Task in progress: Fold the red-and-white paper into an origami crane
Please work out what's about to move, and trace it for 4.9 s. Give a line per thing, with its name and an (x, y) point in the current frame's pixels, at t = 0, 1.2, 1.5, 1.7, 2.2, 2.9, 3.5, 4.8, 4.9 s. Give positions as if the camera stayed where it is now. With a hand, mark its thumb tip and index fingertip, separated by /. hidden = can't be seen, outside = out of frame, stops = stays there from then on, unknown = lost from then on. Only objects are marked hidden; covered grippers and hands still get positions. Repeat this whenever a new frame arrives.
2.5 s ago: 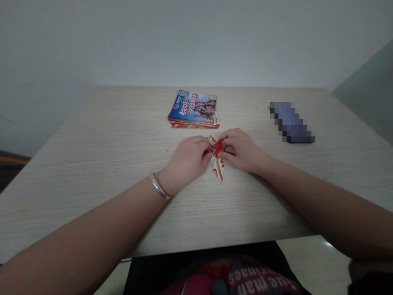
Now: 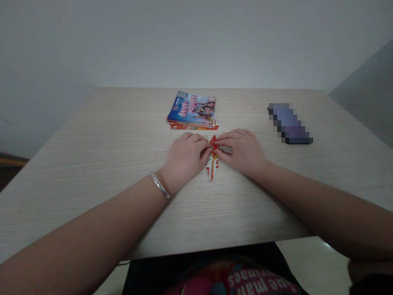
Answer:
red-and-white folded paper: (212, 157) (215, 156) (216, 155) (217, 156) (220, 153) (222, 148) (221, 153) (218, 149) (219, 147)
left hand: (211, 150)/(209, 150) (211, 154)/(212, 153) (212, 157)/(216, 150) (213, 156)/(215, 152) (215, 161)/(217, 154) (211, 152)/(213, 145) (212, 156)/(213, 151) (214, 158)/(211, 158) (216, 157)/(213, 157)
right hand: (215, 150)/(214, 147) (217, 153)/(220, 149) (219, 152)/(221, 154) (223, 150)/(224, 151) (224, 149)/(219, 145) (223, 152)/(218, 146) (227, 150)/(217, 150) (222, 156)/(221, 156) (220, 156)/(220, 156)

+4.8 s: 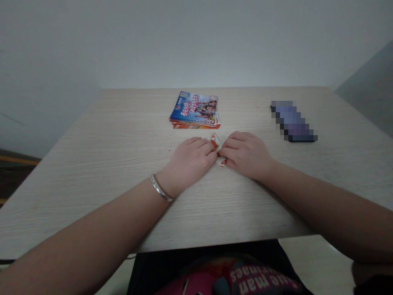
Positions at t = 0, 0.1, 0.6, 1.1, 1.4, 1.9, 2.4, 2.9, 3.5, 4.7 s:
left hand: (214, 158)/(211, 158) (216, 157)/(214, 157) (214, 153)/(211, 157) (214, 154)/(211, 156) (214, 156)/(210, 156) (213, 152)/(215, 152) (212, 150)/(210, 153) (211, 150)/(208, 148) (212, 150)/(211, 151) (212, 151)/(211, 150)
right hand: (222, 156)/(221, 156) (220, 156)/(220, 156) (219, 150)/(222, 155) (220, 148)/(224, 153) (221, 154)/(221, 154) (219, 154)/(219, 154) (218, 149)/(218, 146) (217, 149)/(218, 145) (216, 149)/(213, 146) (217, 154)/(219, 147)

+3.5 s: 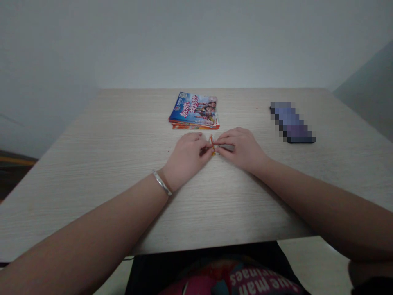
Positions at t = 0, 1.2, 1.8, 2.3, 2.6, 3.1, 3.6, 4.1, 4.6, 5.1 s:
red-and-white folded paper: (212, 146) (214, 146) (214, 144) (217, 149) (221, 147) (217, 136) (214, 137) (214, 138) (218, 140) (218, 143)
left hand: (212, 150)/(211, 151) (212, 151)/(211, 149) (214, 150)/(212, 144) (211, 150)/(215, 145) (208, 151)/(215, 142) (216, 144)/(213, 148) (215, 145)/(212, 147) (217, 150)/(215, 149) (215, 150)/(216, 145) (214, 150)/(216, 143)
right hand: (216, 148)/(213, 146) (217, 154)/(219, 147) (218, 151)/(218, 149) (216, 158)/(220, 150) (222, 151)/(224, 151) (228, 140)/(224, 143) (216, 149)/(217, 146) (217, 147)/(218, 147) (219, 151)/(224, 150) (220, 151)/(223, 150)

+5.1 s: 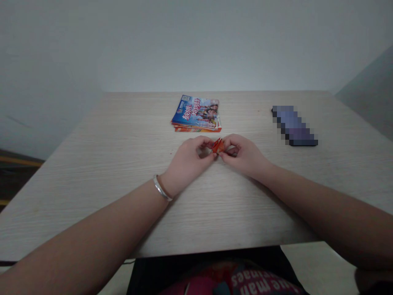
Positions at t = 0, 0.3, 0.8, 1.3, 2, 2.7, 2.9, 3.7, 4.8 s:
red-and-white folded paper: (217, 147) (218, 146) (218, 148) (216, 153) (218, 161) (221, 151) (217, 149) (217, 153) (219, 160)
left hand: (214, 154)/(216, 147) (216, 155)/(218, 150) (217, 151)/(213, 157) (216, 151)/(215, 154) (217, 151)/(215, 157) (223, 159)/(220, 158) (218, 155)/(214, 159) (219, 157)/(221, 157) (221, 164)/(220, 167)
right hand: (219, 155)/(223, 154) (219, 155)/(223, 146) (216, 154)/(223, 155) (217, 154)/(221, 156) (217, 154)/(221, 158) (221, 146)/(226, 145) (218, 152)/(223, 146) (221, 152)/(222, 144) (224, 154)/(221, 150)

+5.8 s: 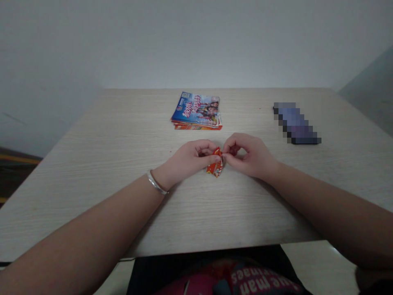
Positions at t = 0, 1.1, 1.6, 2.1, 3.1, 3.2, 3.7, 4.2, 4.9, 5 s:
red-and-white folded paper: (216, 162) (212, 161) (212, 160) (212, 160) (213, 150) (213, 150) (218, 144) (215, 147) stops
left hand: (222, 159)/(219, 161) (219, 155)/(215, 159) (219, 152)/(213, 159) (219, 153)/(213, 159) (216, 148)/(215, 154) (216, 148)/(214, 156) (219, 155)/(219, 154) (217, 151)/(211, 146) (218, 145)/(216, 150) (217, 143)/(216, 151)
right hand: (226, 155)/(226, 156) (222, 154)/(222, 158) (224, 155)/(225, 155) (219, 155)/(223, 157) (217, 156)/(221, 155) (215, 158)/(221, 158) (217, 155)/(227, 158) (217, 153)/(221, 148) (217, 154)/(221, 153) (216, 154)/(220, 155)

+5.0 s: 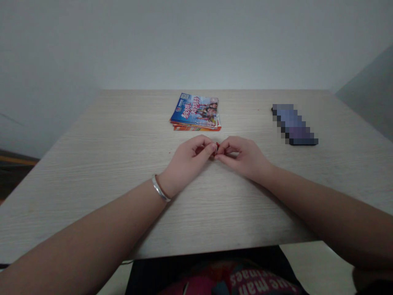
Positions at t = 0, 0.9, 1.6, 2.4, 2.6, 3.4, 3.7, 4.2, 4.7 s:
left hand: (217, 146)/(216, 154) (216, 151)/(214, 151) (214, 148)/(209, 148) (215, 147)/(211, 151) (212, 144)/(211, 150) (213, 146)/(207, 151) (217, 146)/(207, 152) (215, 146)/(205, 154) (216, 144)/(209, 151)
right hand: (216, 157)/(220, 157) (218, 153)/(223, 155) (220, 148)/(226, 148) (217, 146)/(226, 150) (221, 145)/(233, 150) (222, 146)/(233, 148) stops

